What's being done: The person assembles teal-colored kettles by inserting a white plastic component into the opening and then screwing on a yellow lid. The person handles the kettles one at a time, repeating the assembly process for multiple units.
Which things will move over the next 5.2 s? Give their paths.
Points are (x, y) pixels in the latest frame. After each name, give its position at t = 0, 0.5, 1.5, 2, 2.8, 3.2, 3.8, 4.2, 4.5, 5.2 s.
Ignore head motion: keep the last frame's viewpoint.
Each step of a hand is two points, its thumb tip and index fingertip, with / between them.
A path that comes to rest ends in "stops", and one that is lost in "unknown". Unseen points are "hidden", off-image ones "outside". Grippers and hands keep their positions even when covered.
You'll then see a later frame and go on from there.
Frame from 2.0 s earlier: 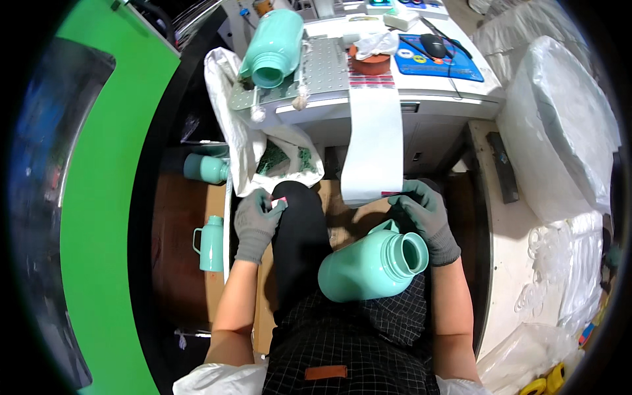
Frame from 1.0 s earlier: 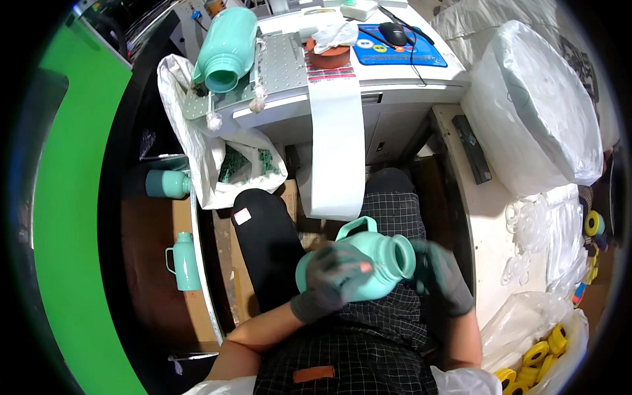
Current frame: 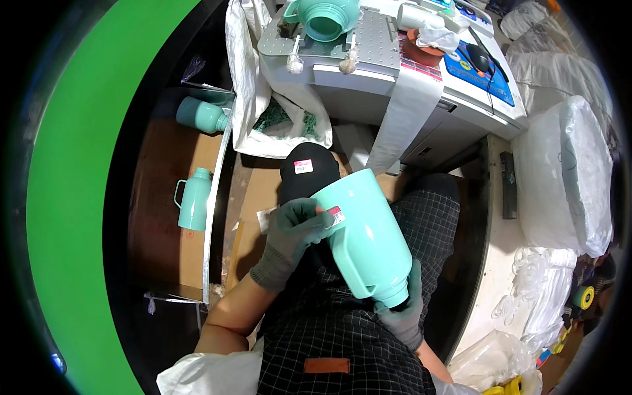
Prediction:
teal kettle body: (365, 237) (431, 205) (338, 250) (343, 240) (353, 233) (343, 229) (333, 190) (313, 181) (356, 231) (368, 245)
yellow round lid: hidden hidden hidden hidden outside (522, 338) (487, 299) (447, 268) (472, 244) (452, 266)
yellow round lid: hidden hidden hidden hidden outside (506, 311) (380, 168) stops
small red and white sticker: (335, 216) (437, 157) hidden hidden hidden hidden (371, 224) (319, 196) (364, 246) (389, 266)
left hand: (326, 213)/(325, 213) (311, 125)/(296, 90) (349, 242)/(338, 188) (333, 232)/(331, 189) (375, 200)/(388, 171) (345, 196)/(349, 170) (277, 156)/(279, 145) (253, 184)/(261, 169) (295, 210)/(312, 207) (291, 202)/(305, 208)
right hand: (373, 304)/(414, 262) (461, 270)/(462, 236) (310, 44)/(312, 7) (339, 104)/(362, 62) (455, 394)/outside (505, 341)/(523, 340) (501, 304)/(507, 287) (426, 278)/(452, 265) (458, 268)/(482, 244) (448, 303)/(466, 260)

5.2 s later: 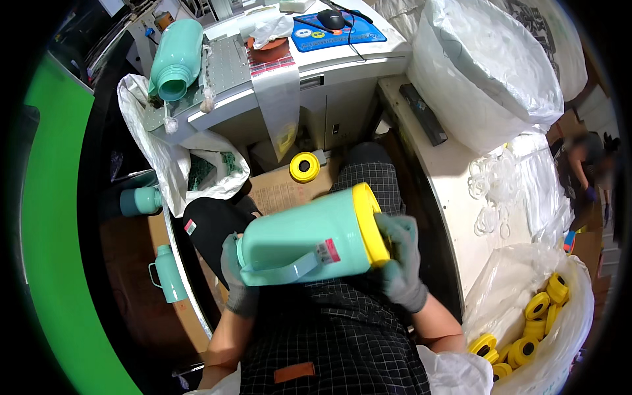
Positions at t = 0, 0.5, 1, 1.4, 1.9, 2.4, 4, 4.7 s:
teal kettle body: (304, 242) (312, 245) (313, 256) (325, 250) (370, 230) (547, 175) hidden hidden
yellow round lid: (370, 225) (392, 244) (396, 270) (402, 265) (443, 237) (517, 199) hidden hidden
yellow round lid: (304, 167) (304, 167) (304, 167) (304, 167) (304, 167) (304, 167) (306, 168) (524, 232)
small red and white sticker: (327, 252) (343, 279) (347, 305) (358, 296) (407, 271) hidden hidden hidden
left hand: (228, 238)/(240, 237) (224, 223)/(237, 218) (215, 224)/(229, 213) (231, 218)/(246, 201) (279, 207)/(279, 173) (312, 206)/(312, 181) (317, 188)/(311, 184) (320, 173)/(308, 151)
right hand: (383, 262)/(386, 212) (503, 224)/(472, 170) (520, 227)/(494, 177) (490, 230)/(455, 188) (432, 249)/(425, 225) (541, 203)/(537, 186) (387, 212)/(394, 190) (528, 220)/(546, 217)

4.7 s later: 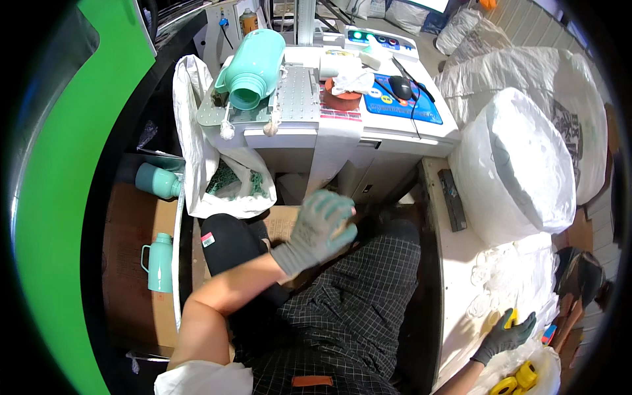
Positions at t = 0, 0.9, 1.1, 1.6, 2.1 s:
yellow round lid: (510, 319) (486, 291) stops
long label paper strip: (334, 146) (342, 122) (347, 139) (349, 183) (343, 161)
red-brown round weight with tissue: (344, 93) (338, 86) (337, 80) (333, 79) (333, 86)
left hand: (353, 230)/(351, 208) (337, 149)/(337, 144) (334, 187)/(335, 179) (325, 255)/(328, 248) (329, 255)/(319, 239)
right hand: (515, 309)/(532, 308) (332, 98)/(356, 76) (325, 93)/(350, 70) (325, 95)/(353, 70) (332, 217)/(308, 198)

